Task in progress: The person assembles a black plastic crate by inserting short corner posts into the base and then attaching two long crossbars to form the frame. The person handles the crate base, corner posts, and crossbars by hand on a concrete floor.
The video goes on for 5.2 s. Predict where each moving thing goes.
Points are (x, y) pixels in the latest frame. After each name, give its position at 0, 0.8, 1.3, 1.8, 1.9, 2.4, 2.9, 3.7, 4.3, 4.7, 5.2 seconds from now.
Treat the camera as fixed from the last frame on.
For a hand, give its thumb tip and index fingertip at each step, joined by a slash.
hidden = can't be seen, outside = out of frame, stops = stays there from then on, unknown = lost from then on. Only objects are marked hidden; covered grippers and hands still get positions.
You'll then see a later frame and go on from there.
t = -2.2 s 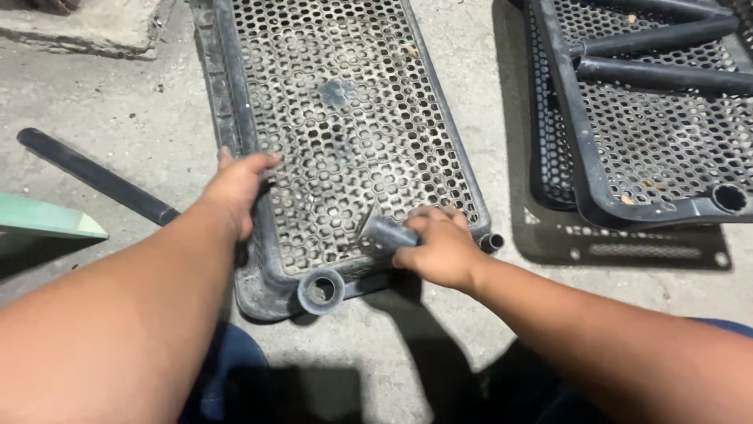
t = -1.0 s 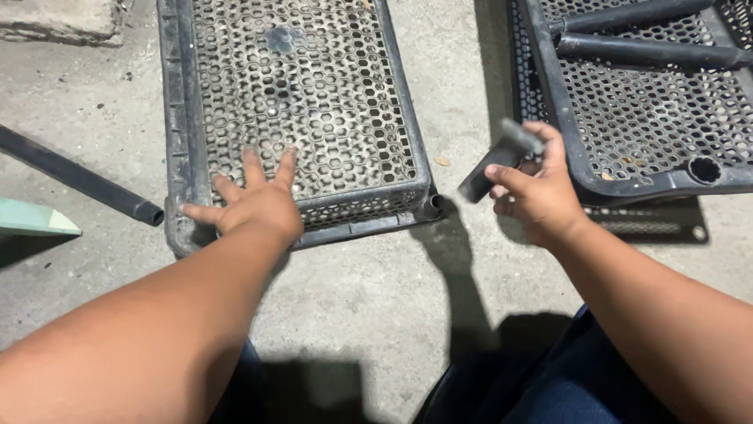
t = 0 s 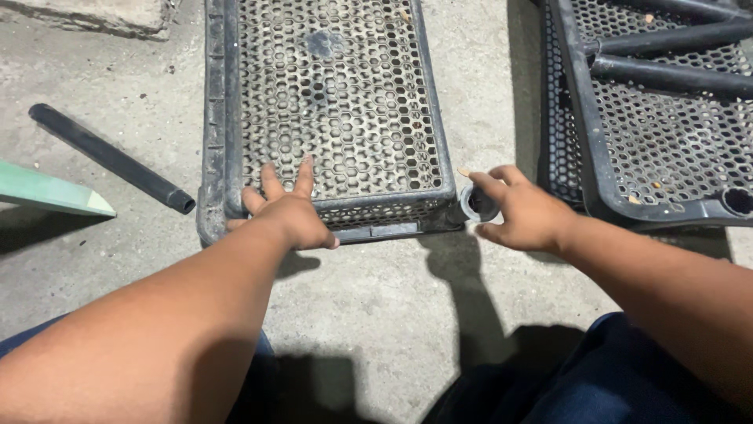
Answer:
right hand: (480, 231)/(474, 172) (469, 227)/(489, 193) (459, 228)/(466, 170) (462, 230)/(466, 179) (459, 220)/(491, 193) (461, 214)/(501, 203) (457, 221)/(494, 199) (462, 209)/(510, 212) (464, 226)/(467, 185) (465, 229)/(469, 183) (462, 224)/(473, 183)

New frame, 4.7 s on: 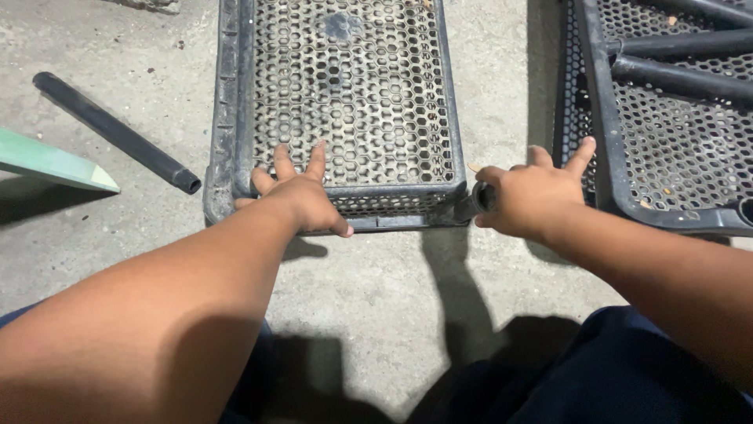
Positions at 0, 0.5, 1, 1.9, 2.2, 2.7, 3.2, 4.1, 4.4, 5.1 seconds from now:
short flared plastic post: hidden hidden hidden hidden hidden hidden hidden (295, 209) (292, 200) (291, 224)
left hand: (351, 236)/(320, 142) (350, 237)/(320, 145) (363, 215)/(318, 145) (361, 223)/(316, 139) (359, 227)/(316, 143) (360, 226)/(315, 141) (359, 228)/(314, 140) (306, 232)/(290, 199) (308, 204)/(277, 194) (327, 200)/(282, 156)
right hand: (479, 224)/(485, 177) (477, 219)/(489, 178) (457, 179)/(485, 146) (470, 223)/(487, 163) (472, 222)/(502, 169) (468, 216)/(498, 188) (466, 210)/(503, 189) (470, 210)/(507, 197) stops

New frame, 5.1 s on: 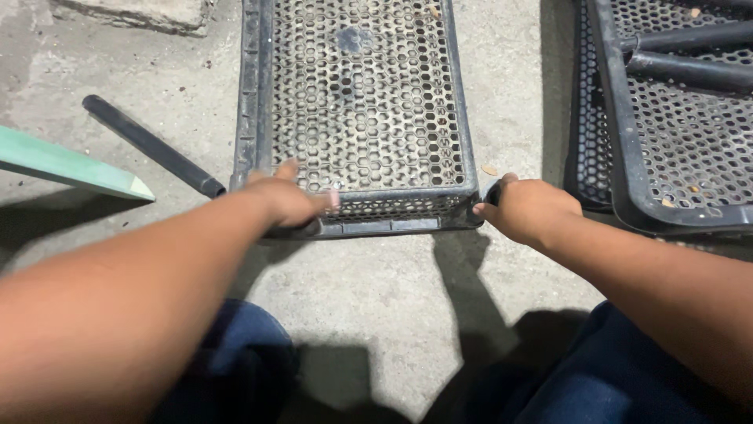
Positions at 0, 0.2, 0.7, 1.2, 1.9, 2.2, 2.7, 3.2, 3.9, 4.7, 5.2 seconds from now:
short flared plastic post: (302, 224) (304, 218) (308, 203) (300, 197) (312, 205) (307, 202) (307, 207) (312, 212) hidden hidden hidden
left hand: (336, 199)/(292, 158) (319, 218)/(295, 181) (315, 220)/(296, 198) (322, 217)/(283, 193) (318, 229)/(298, 210) (320, 225)/(292, 207) (312, 234)/(302, 206) (304, 224)/(309, 201) (297, 217)/(307, 204) (299, 210)/(308, 200) (299, 208)/(312, 199)
right hand: (476, 209)/(511, 194) (475, 210)/(507, 196) (473, 206)/(508, 191) (474, 205)/(508, 190) (476, 206)/(510, 192) (475, 204)/(508, 188) (472, 204)/(507, 191) (485, 222)/(489, 164) (478, 215)/(518, 201) (476, 202)/(521, 198) (475, 198)/(518, 209)

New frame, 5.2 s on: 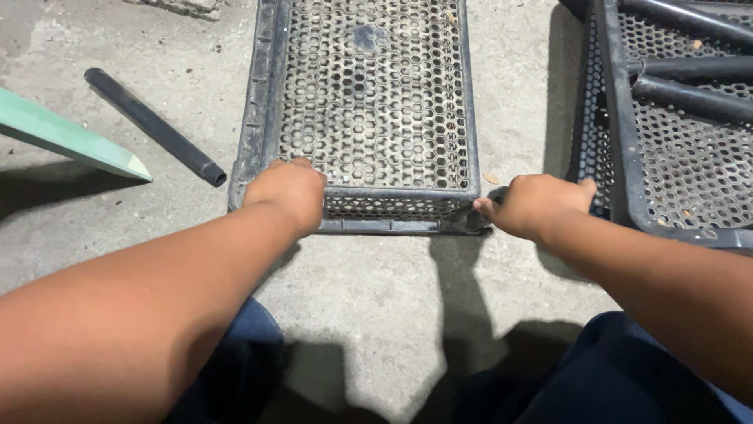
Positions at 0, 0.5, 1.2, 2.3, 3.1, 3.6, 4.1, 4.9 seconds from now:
black perforated plastic crate: (362, 73) (358, 75) (369, 80) (362, 73) outside outside (384, 14) (381, 76)
short flared plastic post: (489, 203) (493, 205) (488, 212) (486, 211) (472, 179) (472, 179) hidden hidden
left hand: (304, 201)/(316, 193) (258, 127)/(239, 144) (350, 143)/(334, 105) (225, 153)/(245, 164) outside outside unknown
right hand: (478, 206)/(520, 220) (504, 112)/(544, 63) (487, 165)/(503, 140) (490, 163)/(493, 161) (504, 201)/(524, 182) (508, 195)/(524, 177) (518, 187)/(524, 178) (508, 167)/(507, 183)

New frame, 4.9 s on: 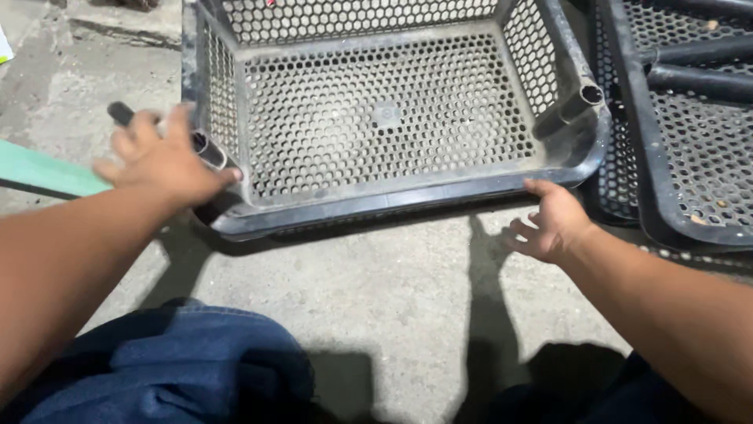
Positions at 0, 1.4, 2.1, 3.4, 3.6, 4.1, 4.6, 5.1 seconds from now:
black perforated plastic crate: (388, 108) (379, 120) (381, 100) (364, 115) (365, 120) (364, 124) (373, 105) (369, 112)
left hand: (240, 177)/(191, 123) (227, 195)/(178, 157) (216, 191)/(162, 139) (193, 107)/(170, 116) (197, 112)/(173, 123) (166, 92)/(175, 123) (167, 81)/(174, 136) (162, 84)/(168, 137)
right hand: (528, 181)/(529, 193) (565, 118)/(590, 104) (577, 102)/(575, 124) (548, 159)/(602, 136) (551, 167)/(606, 142) (599, 128)/(607, 159) (603, 117)/(600, 147) (599, 115)/(595, 139)

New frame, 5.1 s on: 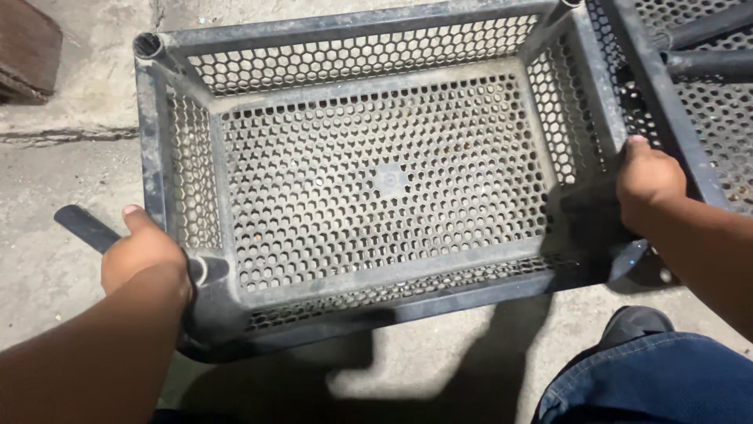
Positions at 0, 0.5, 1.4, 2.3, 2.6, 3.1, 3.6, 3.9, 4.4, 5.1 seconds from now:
black perforated plastic crate: (388, 180) (383, 197) (379, 192) (385, 184) (383, 183) (381, 184) (377, 192) (375, 197) (387, 205) (378, 195)
long black plastic tube: (712, 64) (712, 64) (712, 64) (687, 46) (685, 110) (739, 88) outside outside (749, 186) outside
left hand: (129, 204)/(149, 257) (179, 231)/(148, 231) (207, 263)/(127, 228) (222, 273)/(118, 232) (222, 272)/(113, 234) (224, 279)/(120, 234) (203, 288)/(124, 237) (216, 293)/(127, 249) (251, 279)/(204, 233) (240, 291)/(193, 243)
right hand: (637, 139)/(629, 160) (614, 208)/(632, 193) (677, 218)/(687, 215) (656, 72)/(677, 46) (656, 86)/(681, 73) (715, 125)/(737, 111) outside outside outside outside

